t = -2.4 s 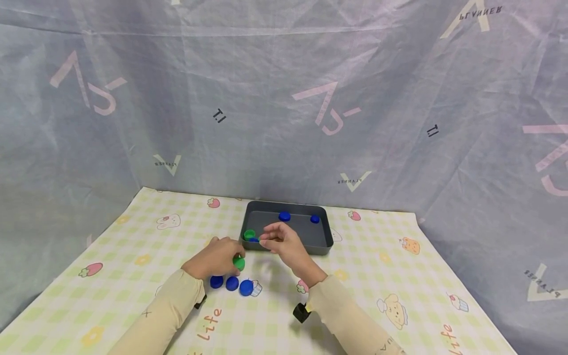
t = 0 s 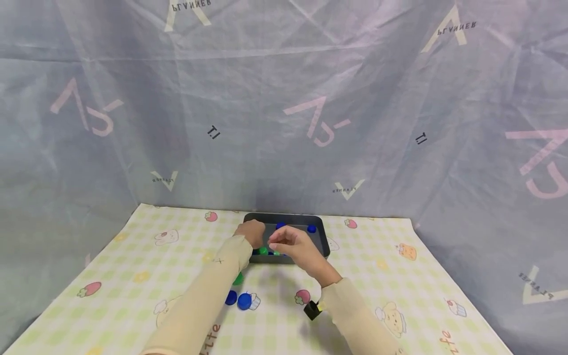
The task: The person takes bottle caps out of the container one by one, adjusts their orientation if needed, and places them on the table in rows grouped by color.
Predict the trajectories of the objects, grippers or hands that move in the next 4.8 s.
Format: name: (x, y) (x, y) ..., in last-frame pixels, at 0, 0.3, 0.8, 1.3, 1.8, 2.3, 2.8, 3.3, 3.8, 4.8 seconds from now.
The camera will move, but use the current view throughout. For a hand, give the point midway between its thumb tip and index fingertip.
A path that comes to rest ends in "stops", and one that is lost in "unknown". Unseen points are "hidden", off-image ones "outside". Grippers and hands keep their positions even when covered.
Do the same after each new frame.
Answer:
green bottle cap: hidden hidden hidden (274, 221) (279, 228) (277, 233) (261, 259) (253, 277) stops
left hand: (260, 241) (262, 241) (258, 243) (279, 223) (281, 222) (272, 227) (238, 217) (246, 226) (250, 232) (260, 230)
right hand: (270, 244) (270, 245) (269, 248) (279, 231) (279, 231) (273, 234) (257, 262) (249, 281) (251, 283) (279, 252)

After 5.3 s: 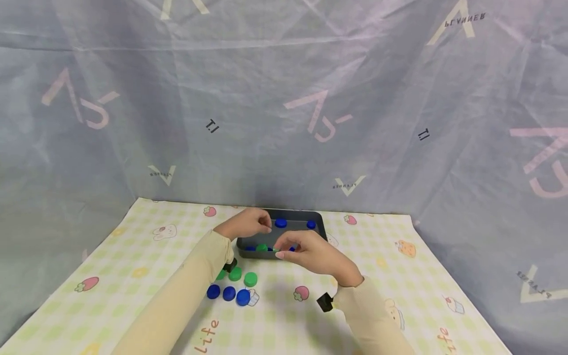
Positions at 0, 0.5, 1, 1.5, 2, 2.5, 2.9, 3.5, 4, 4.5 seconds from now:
blue bottle cap: (250, 248) (249, 247) (247, 246) (256, 218) (259, 238) (256, 241) (264, 247) (270, 251) (269, 264) (259, 293)
left hand: (271, 231) (257, 248) (255, 246) (264, 221) (266, 242) (262, 246) (269, 249) (276, 256) (261, 236) (261, 241)
right hand: (276, 254) (278, 254) (278, 253) (278, 250) (281, 235) (274, 243) (271, 247) (269, 250) (265, 266) (257, 294)

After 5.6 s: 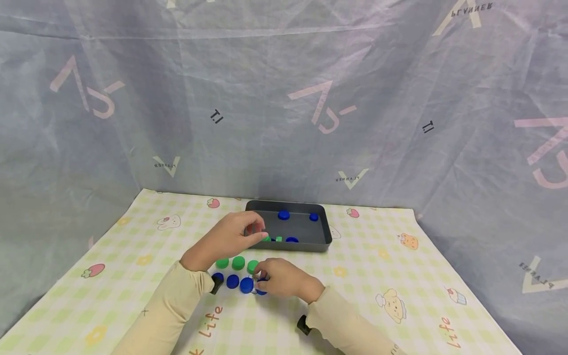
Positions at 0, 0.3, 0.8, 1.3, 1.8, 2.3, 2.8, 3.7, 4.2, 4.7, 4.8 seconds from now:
green bottle cap: (267, 239) (267, 239) (267, 239) (267, 239) (267, 239) (264, 238) (262, 238) (269, 195) (257, 210) (262, 226) (265, 226)
left hand: (266, 235) (266, 237) (270, 214) (290, 190) (275, 231) (267, 237) (267, 237) (275, 202) (266, 213) (269, 227) (271, 227)
right hand: (254, 282) (254, 281) (255, 274) (263, 261) (270, 252) (270, 254) (270, 254) (272, 253) (271, 244) (274, 232) (274, 232)

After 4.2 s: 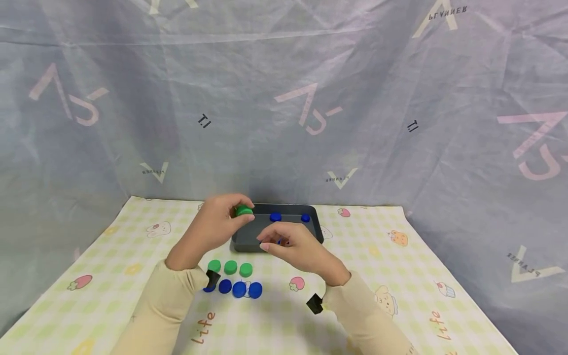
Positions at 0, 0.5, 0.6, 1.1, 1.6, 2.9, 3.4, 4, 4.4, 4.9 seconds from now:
green bottle cap: (244, 211) (249, 227) (252, 226) (256, 225) (257, 229) (263, 270) stops
left hand: (255, 214) (258, 228) (260, 229) (261, 228) (264, 225) (257, 221) (260, 221) (297, 199) (286, 211) (283, 223)
right hand: (260, 245) (263, 233) (262, 233) (259, 234) (257, 236) (262, 273) (260, 275) (279, 251) (292, 241) (292, 245)

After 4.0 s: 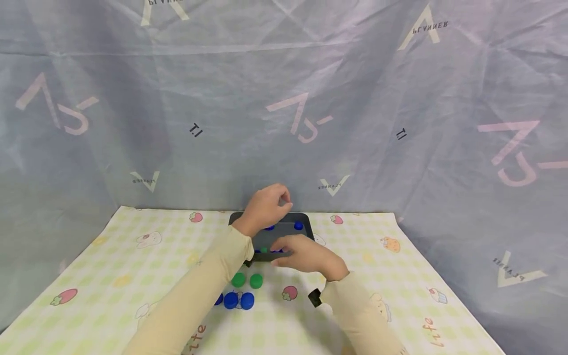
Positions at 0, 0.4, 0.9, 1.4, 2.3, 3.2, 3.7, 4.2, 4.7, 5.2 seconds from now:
large blue bottle cap: (269, 228) (271, 228) (274, 229) (274, 232) (271, 218) (262, 211) (262, 231) (263, 242) (267, 277) (264, 298)
left hand: (289, 205) (279, 218) (276, 231) (275, 234) (273, 220) (270, 215) (267, 228) (267, 234) (259, 232) (256, 229)
right hand: (271, 259) (284, 248) (284, 253) (284, 254) (280, 258) (276, 251) (269, 232) (261, 247) (265, 281) (266, 302)

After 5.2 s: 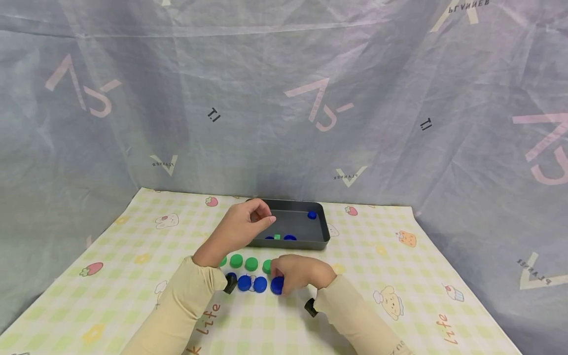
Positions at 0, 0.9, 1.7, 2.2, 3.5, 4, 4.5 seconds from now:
green bottle cap: (277, 237) (277, 237) (277, 237) hidden hidden (288, 203) (280, 206)
left hand: (273, 219) (291, 213) (290, 239) (277, 240) (270, 234) (292, 206) (284, 208)
right hand: (279, 289) (281, 285) (287, 275) (284, 274) (282, 275) (285, 266) (287, 228)

